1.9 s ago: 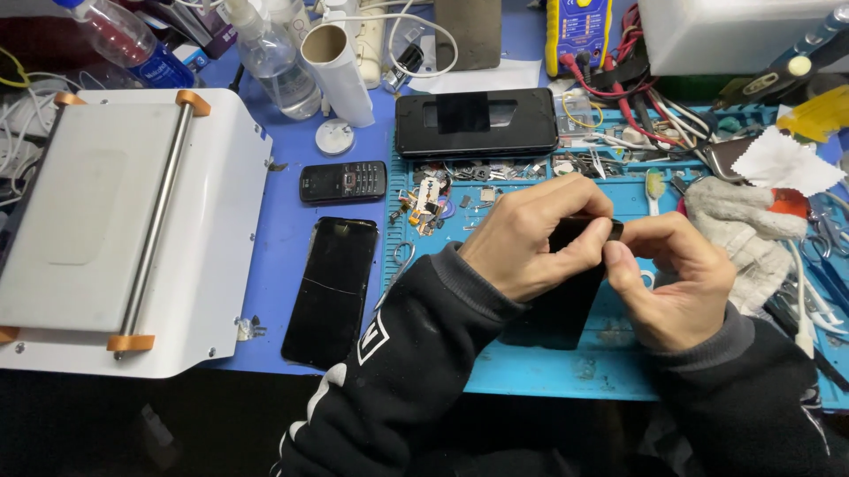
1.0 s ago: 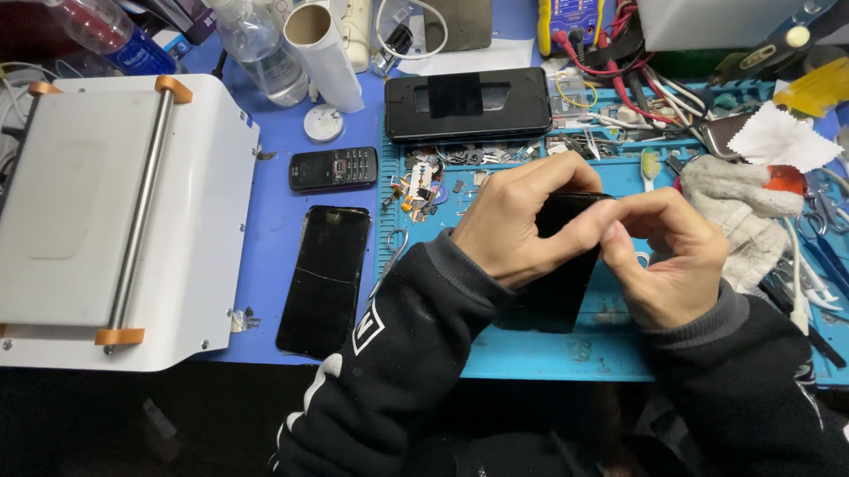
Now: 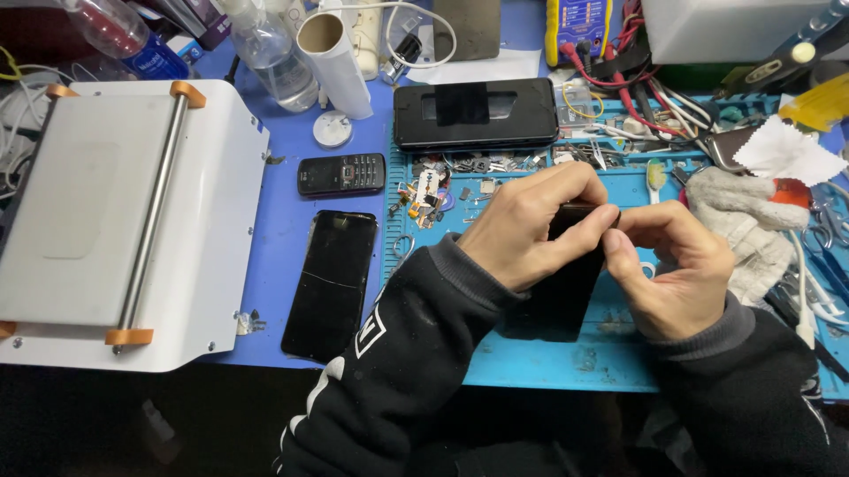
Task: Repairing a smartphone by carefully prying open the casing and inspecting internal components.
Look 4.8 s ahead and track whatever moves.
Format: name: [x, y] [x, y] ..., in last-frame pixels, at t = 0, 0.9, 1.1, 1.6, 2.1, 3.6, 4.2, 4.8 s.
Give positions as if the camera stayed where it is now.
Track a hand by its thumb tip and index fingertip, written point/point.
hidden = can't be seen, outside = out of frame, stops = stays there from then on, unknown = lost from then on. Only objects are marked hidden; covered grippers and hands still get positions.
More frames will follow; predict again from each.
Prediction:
left hand: [611, 219]/[596, 207] [607, 221]/[592, 206] [602, 221]/[591, 203] [609, 219]/[589, 208] [608, 216]/[582, 172] [590, 209]/[580, 205] stops

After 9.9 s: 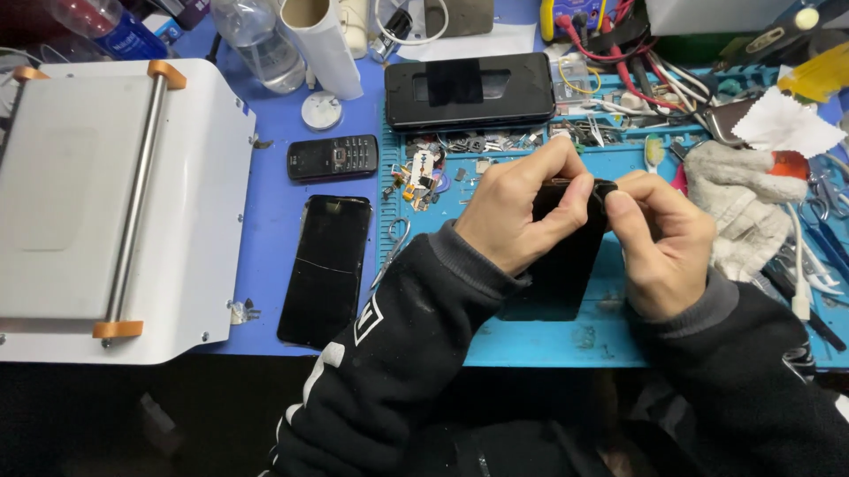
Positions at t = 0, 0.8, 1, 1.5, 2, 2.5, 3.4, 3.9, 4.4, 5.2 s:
left hand: [590, 189]/[575, 186] [592, 183]/[577, 182] [591, 181]/[578, 183] [582, 177]/[573, 184] [577, 178]/[583, 186] [609, 199]/[585, 182] [606, 200]/[570, 192] [619, 213]/[574, 193] [598, 192]/[584, 187] [612, 208]/[589, 179]
right hand: [609, 207]/[605, 209] [608, 209]/[604, 206] [615, 211]/[606, 205] [610, 218]/[604, 208] [605, 218]/[604, 208] stops

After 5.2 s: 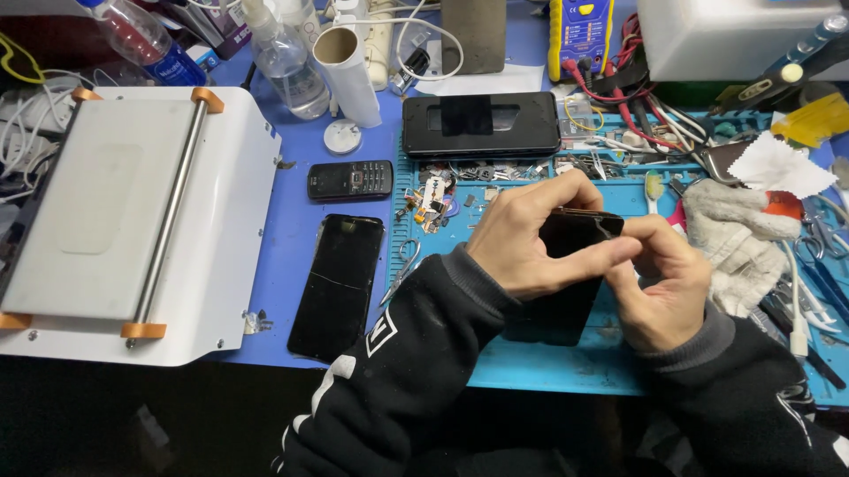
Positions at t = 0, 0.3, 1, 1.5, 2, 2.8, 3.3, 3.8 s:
left hand: [614, 237]/[593, 210] [608, 223]/[587, 212] [603, 228]/[582, 219] [601, 214]/[584, 216] [597, 227]/[585, 217] [609, 239]/[590, 219] [597, 226]/[586, 214] [601, 227]/[578, 221]

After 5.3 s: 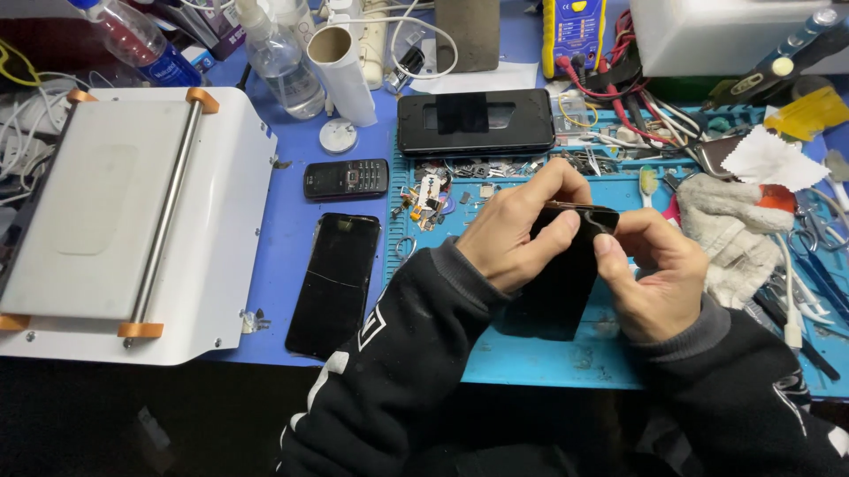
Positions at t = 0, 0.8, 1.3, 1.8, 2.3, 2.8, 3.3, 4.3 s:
left hand: [589, 223]/[578, 207] [602, 233]/[571, 208] [579, 211]/[573, 200] [589, 228]/[571, 216] [595, 222]/[559, 215] [589, 228]/[567, 214] stops

